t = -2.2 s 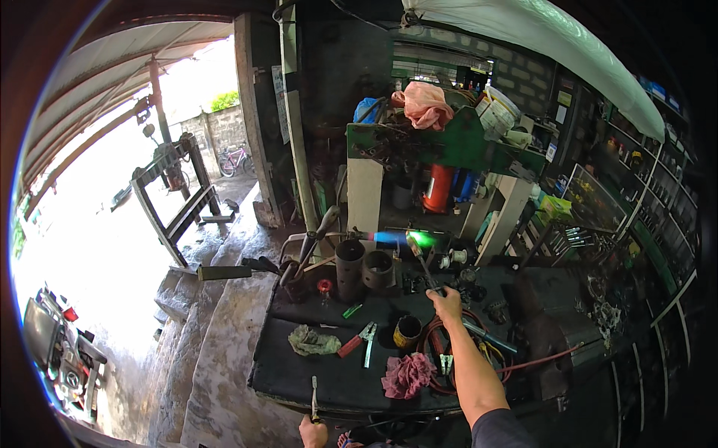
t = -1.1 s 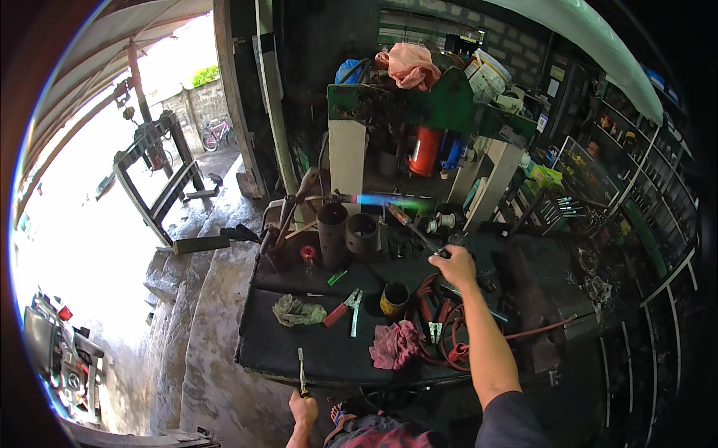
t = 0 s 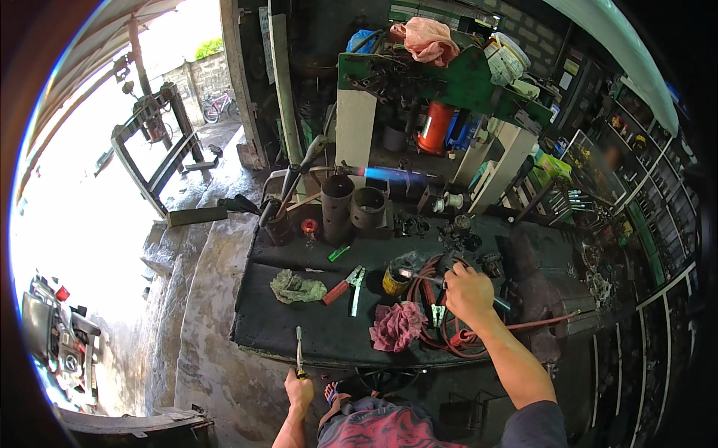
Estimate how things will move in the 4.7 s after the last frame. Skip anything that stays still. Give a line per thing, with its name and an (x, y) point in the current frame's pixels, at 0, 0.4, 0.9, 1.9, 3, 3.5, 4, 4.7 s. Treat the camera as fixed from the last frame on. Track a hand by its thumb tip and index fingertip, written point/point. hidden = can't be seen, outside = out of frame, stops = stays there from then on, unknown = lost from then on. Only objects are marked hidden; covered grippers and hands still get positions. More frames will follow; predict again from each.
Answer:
copper-tipped soldering iron with dark handle: (427, 279) (420, 260) (452, 248) (390, 210) (384, 206) stops
right hand: (451, 290)/(450, 281) (428, 273)/(428, 268) (473, 267)/(476, 261) (384, 228)/(388, 234) (381, 221)/(382, 229) stops

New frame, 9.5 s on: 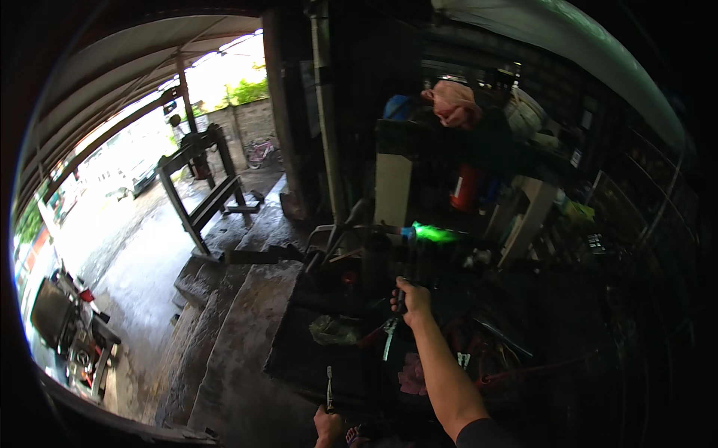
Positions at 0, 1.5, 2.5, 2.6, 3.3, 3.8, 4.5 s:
copper-tipped soldering iron with dark handle: (407, 264) (410, 251) stops
right hand: (398, 277)/(397, 281) (383, 270)/(384, 265) (341, 235)/(342, 230) (341, 236)/(342, 230) (341, 230)/(342, 227) stops

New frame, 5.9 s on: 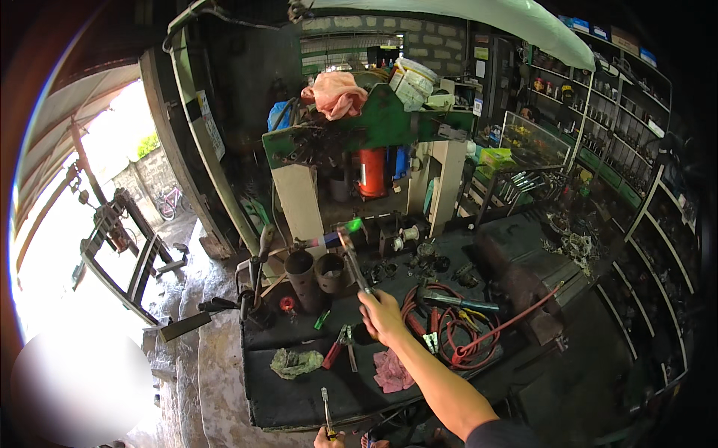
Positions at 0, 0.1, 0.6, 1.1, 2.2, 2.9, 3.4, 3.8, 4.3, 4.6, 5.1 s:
copper-tipped soldering iron with dark handle: (357, 270) (385, 284) (574, 332) (593, 315) (593, 303) stops
yellow-handled long-nose pliers with solder piece: (328, 418) (332, 409) (475, 314) (513, 293) stops
left hand: (332, 436)/(339, 434) (336, 428)/(344, 426) (468, 333)/(459, 327) (495, 297)/(492, 292) (503, 304)/(497, 297) (505, 306)/(495, 300) stops
right hand: (361, 294)/(364, 304) (395, 317)/(396, 323) (595, 350)/(600, 334) (612, 331)/(618, 311) (619, 315)/(616, 293) (621, 306)/(617, 287) stops

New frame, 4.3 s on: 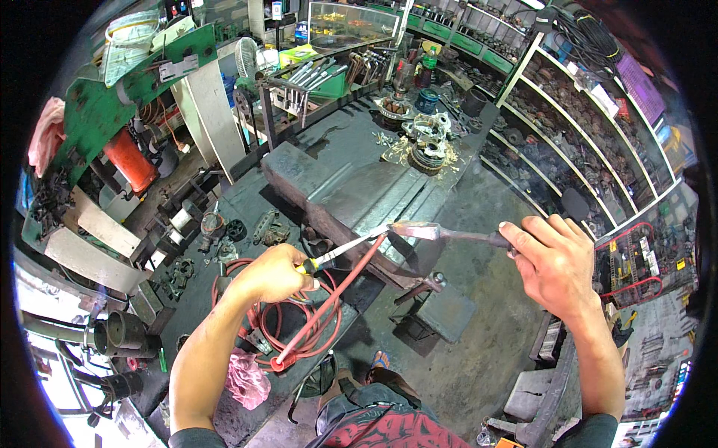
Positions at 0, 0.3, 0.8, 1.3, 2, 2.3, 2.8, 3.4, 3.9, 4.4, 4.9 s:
left hand: (312, 287)/(300, 278) (314, 288)/(304, 279) (310, 290)/(303, 279) (312, 298)/(298, 293) (312, 297)/(296, 300) (313, 295)/(295, 297) (307, 299)/(291, 301) (313, 295)/(295, 296) (313, 294)/(297, 296) (315, 294)/(298, 295) (308, 296)/(292, 300)
right hand: (520, 256)/(508, 228) (520, 257)/(507, 229) (523, 256)/(503, 230) (523, 245)/(506, 222) (522, 246)/(506, 223) (522, 250)/(504, 226) (522, 247)/(504, 223) (522, 252)/(506, 230) (534, 252)/(517, 226) (520, 249)/(506, 229) (513, 250)/(503, 232)

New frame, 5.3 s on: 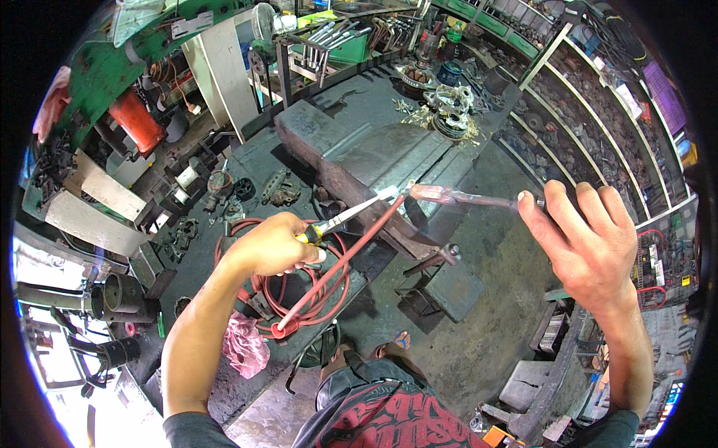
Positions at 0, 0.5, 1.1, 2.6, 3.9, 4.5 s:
copper-tipped soldering iron with dark handle: (479, 199) (482, 201) (485, 206) (505, 207) (489, 200) (489, 187)
left hand: (318, 258)/(303, 259) (323, 253)/(312, 249) (324, 252)/(310, 247) (317, 249)/(309, 241) (323, 249)/(312, 244) (314, 257)/(301, 254)
right hand: (549, 234)/(533, 199) (554, 230)/(537, 201) (553, 233)/(540, 205) (568, 240)/(560, 208) (550, 225)/(540, 197) (556, 205)/(543, 178)

